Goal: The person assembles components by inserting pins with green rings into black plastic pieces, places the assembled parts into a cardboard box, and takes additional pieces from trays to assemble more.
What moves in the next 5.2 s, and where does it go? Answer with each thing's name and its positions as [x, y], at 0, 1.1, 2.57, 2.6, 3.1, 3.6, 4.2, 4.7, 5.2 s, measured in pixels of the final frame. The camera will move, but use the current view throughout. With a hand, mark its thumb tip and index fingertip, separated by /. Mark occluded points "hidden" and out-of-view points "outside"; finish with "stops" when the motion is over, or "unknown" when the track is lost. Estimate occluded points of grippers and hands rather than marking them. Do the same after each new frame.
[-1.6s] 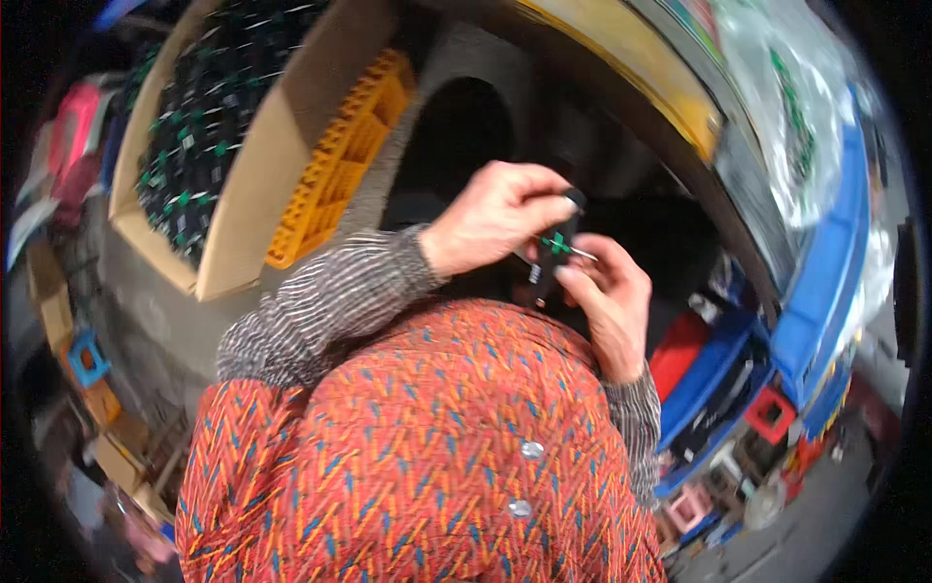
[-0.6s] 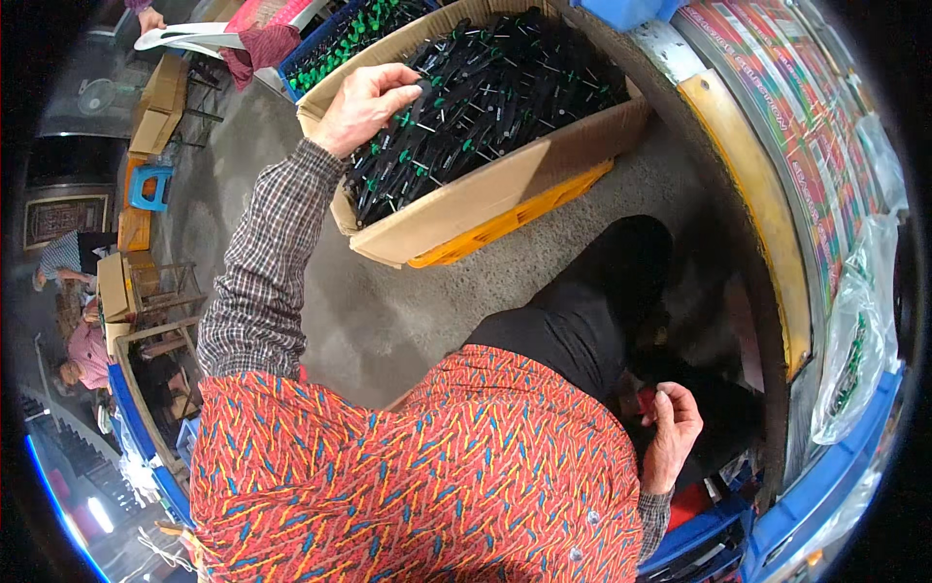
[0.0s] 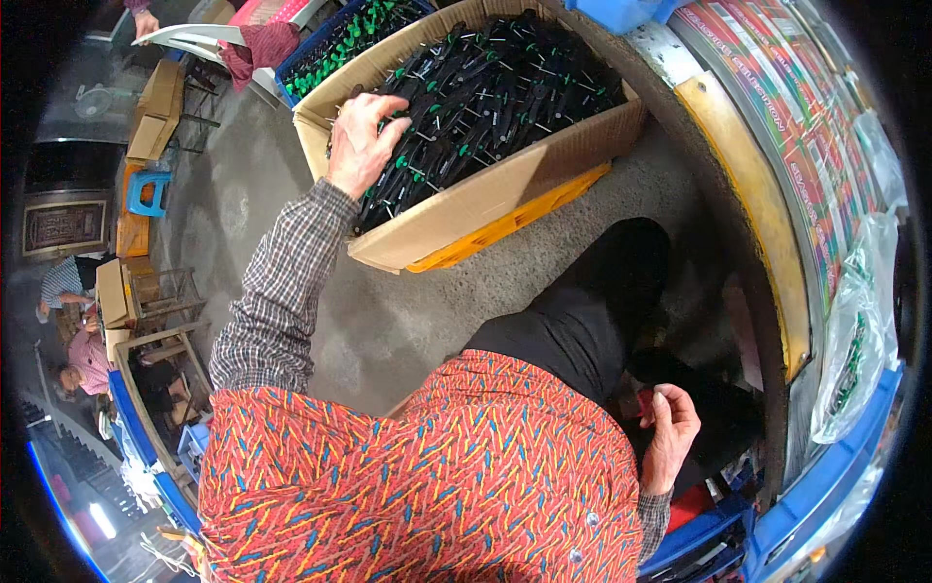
black plastic compass leg with round head: hidden hidden hidden hidden hidden outside [734, 234] [707, 251] [704, 264]
left hand: [400, 123]/[400, 104] outside outside outside outside unknown
right hand: [657, 394]/[657, 389] [651, 388]/[650, 384] [647, 381]/[645, 380] [647, 382]/[645, 380] [649, 381]/[644, 380] [661, 386]/[663, 381] [815, 407]/[820, 402] [834, 320]/[862, 313] [837, 302]/[856, 298]

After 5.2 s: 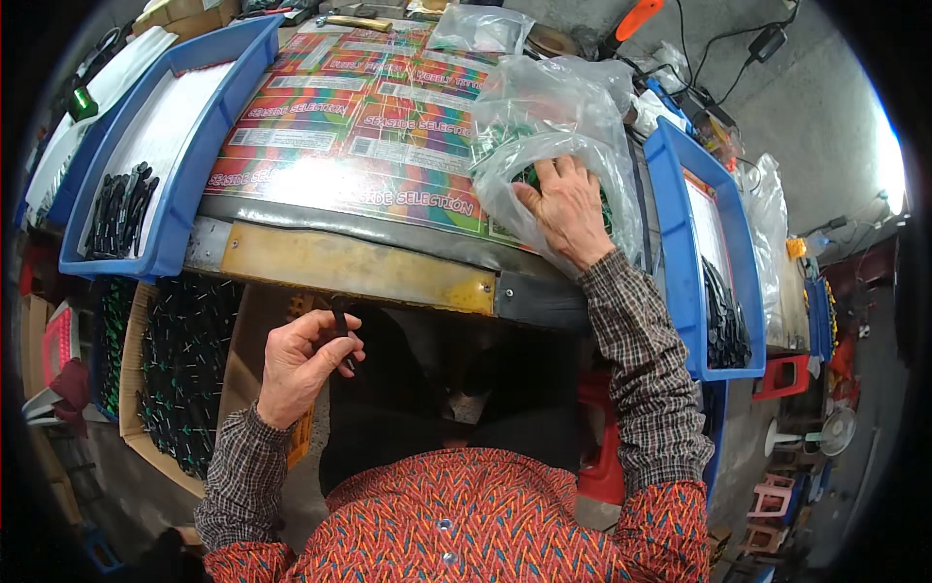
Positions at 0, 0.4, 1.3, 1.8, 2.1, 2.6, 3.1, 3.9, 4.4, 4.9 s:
black plastic compass leg with round head: [344, 334] [341, 342] [363, 352] [397, 370] [414, 384] [415, 394] stops
metal pin with green ring: hidden hidden [600, 217] [527, 354] [477, 397] [461, 410] [452, 404] stops
left hand: [348, 339]/[354, 325] [347, 347]/[354, 332] [371, 358]/[375, 339] [402, 379]/[409, 371] [423, 396]/[428, 384] [430, 405]/[427, 407] [421, 402]/[420, 403] unknown
right hand: [514, 187]/[537, 156] [538, 203]/[548, 169] [594, 222]/[598, 202] [518, 364]/[522, 342] [471, 409]/[471, 387] [464, 419]/[460, 399] [470, 405]/[472, 410] [468, 404]/[471, 404] stops

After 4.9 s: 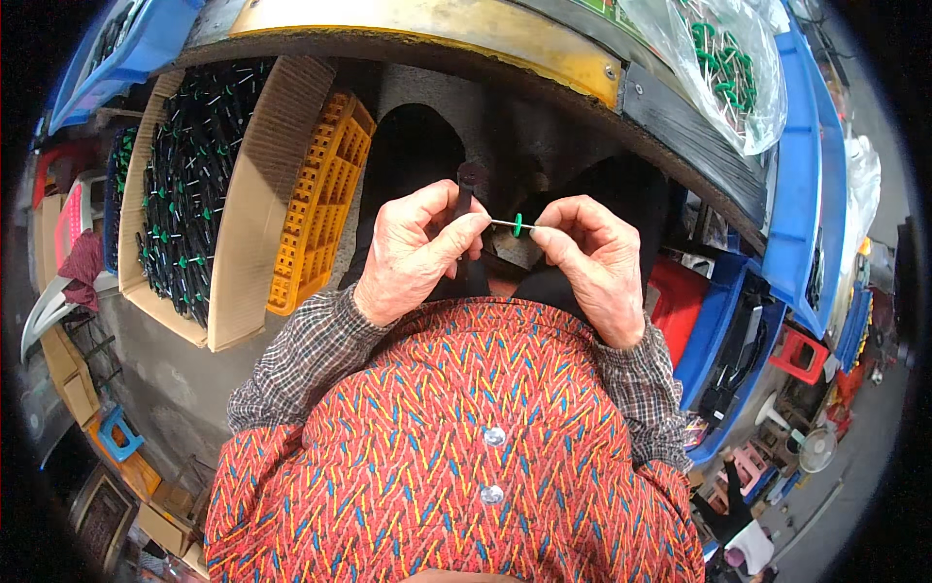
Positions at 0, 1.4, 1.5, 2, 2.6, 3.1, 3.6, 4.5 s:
black plastic compass leg with round head: [466, 210] [439, 219] [432, 216] [417, 229] [394, 236] [395, 241] [414, 251] [400, 246]
metal pin with green ring: [518, 224] [512, 250] [508, 255] [494, 261] [471, 263] [452, 263] [454, 263] [465, 262]
left hand: [482, 220]/[480, 222] [444, 229]/[458, 207] [437, 229]/[448, 206] [417, 235]/[423, 206] [392, 248]/[406, 229] [391, 251]/[405, 232] [409, 258]/[415, 239] [394, 252]/[403, 235]
right hand: [537, 234]/[540, 232] [501, 267]/[513, 249] [497, 271]/[509, 253] [491, 277]/[496, 259] [465, 283]/[475, 255] [447, 282]/[458, 254] [451, 278]/[463, 260] [461, 277]/[469, 258]

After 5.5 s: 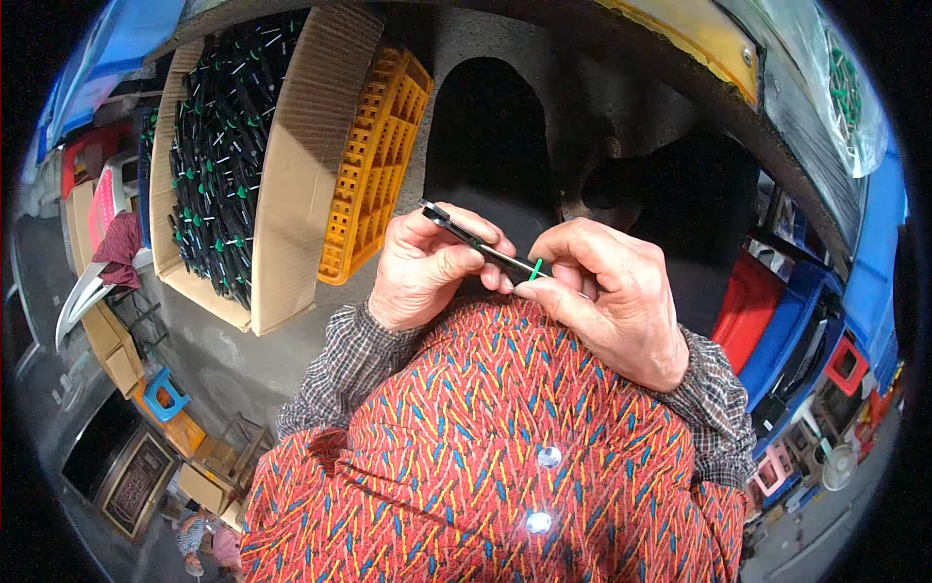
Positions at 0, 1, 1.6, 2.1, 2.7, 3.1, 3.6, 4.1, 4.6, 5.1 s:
black plastic compass leg with round head: [478, 246] [490, 242] [504, 242] [500, 232] [508, 227] [524, 232] [573, 248] [595, 242] [599, 235] [601, 234]
metal pin with green ring: [536, 270] [537, 266] [543, 269] [543, 257] [546, 250] [562, 251] [591, 255] [606, 245] [607, 234] [608, 233]
left hand: [472, 257]/[486, 233] [483, 250]/[491, 237] [498, 260]/[498, 245] [498, 257]/[497, 246] [501, 249]/[497, 241] [519, 255]/[514, 238] [556, 262]/[550, 244] [584, 253]/[576, 236] stops
right hand: [530, 289]/[541, 259] [535, 280]/[545, 250] [552, 271]/[550, 250] [538, 277]/[555, 251] [538, 269]/[551, 231] [556, 269]/[559, 246] [585, 270]/[584, 239] [600, 263]/[601, 230] [608, 249]/[603, 223] [605, 245]/[599, 224]

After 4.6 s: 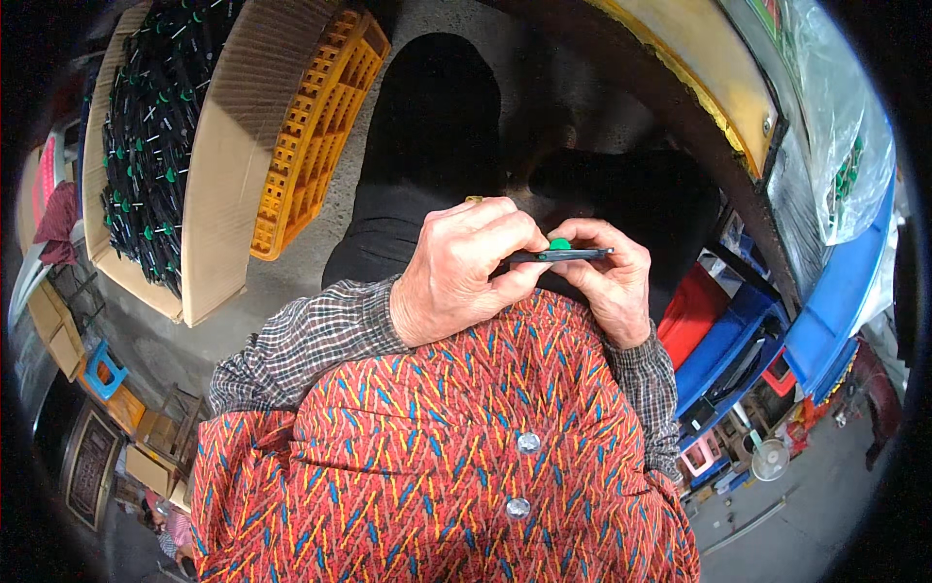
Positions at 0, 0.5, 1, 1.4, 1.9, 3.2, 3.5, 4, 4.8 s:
black plastic compass leg with round head: [553, 255] [555, 254] [552, 254] [553, 256] [552, 255] [548, 249] [541, 252] [536, 268] [558, 279]
metal pin with green ring: [559, 246] [560, 245] [558, 245] [560, 245] [560, 245] [558, 254] [552, 261] [547, 275] [574, 290]
left hand: [534, 263]/[533, 246] [534, 264]/[531, 247] [536, 264]/[530, 249] [535, 266]/[531, 252] [536, 264]/[530, 249] [530, 257]/[527, 242] [546, 280]/[548, 240] [549, 294]/[549, 266] [568, 298]/[580, 280]
right hand: [558, 261]/[556, 234] [556, 257]/[551, 235] [559, 254]/[546, 240] [557, 258]/[552, 233] [559, 257]/[548, 238] [563, 255]/[560, 246] [565, 264]/[562, 255] [558, 281]/[557, 273] [681, 326]/[691, 316]

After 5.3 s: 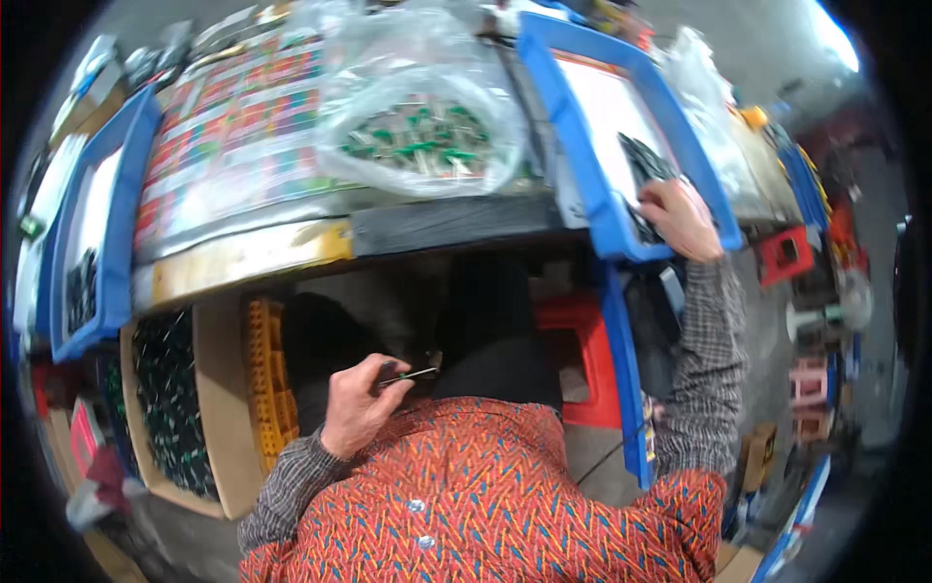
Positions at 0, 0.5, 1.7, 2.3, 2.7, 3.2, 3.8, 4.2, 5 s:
black plastic compass leg with round head: [384, 375] [406, 358] [355, 371] [379, 372] [398, 365] [404, 362] [406, 367] [406, 370] [413, 379]
metal pin with green ring: [403, 376] [413, 364] [375, 373] [399, 375] [415, 366] [417, 363] [417, 365] [416, 368] [421, 377]
black plastic compass leg with pointed tip: hidden hidden [507, 280] [476, 334] [472, 342] [464, 340] [463, 341] [460, 343] [467, 349]
left hand: [408, 383]/[404, 368] [421, 367]/[409, 358] [379, 382]/[375, 371] [402, 385]/[397, 368] [418, 376]/[413, 361] [417, 372]/[413, 356] [419, 377]/[415, 356] [419, 378]/[415, 359] [422, 388]/[417, 367]
right hand: [645, 209]/[651, 205] [647, 197]/[646, 186] [510, 298]/[501, 290] [472, 354]/[464, 339] [466, 362]/[459, 349] [456, 361]/[450, 349] stops

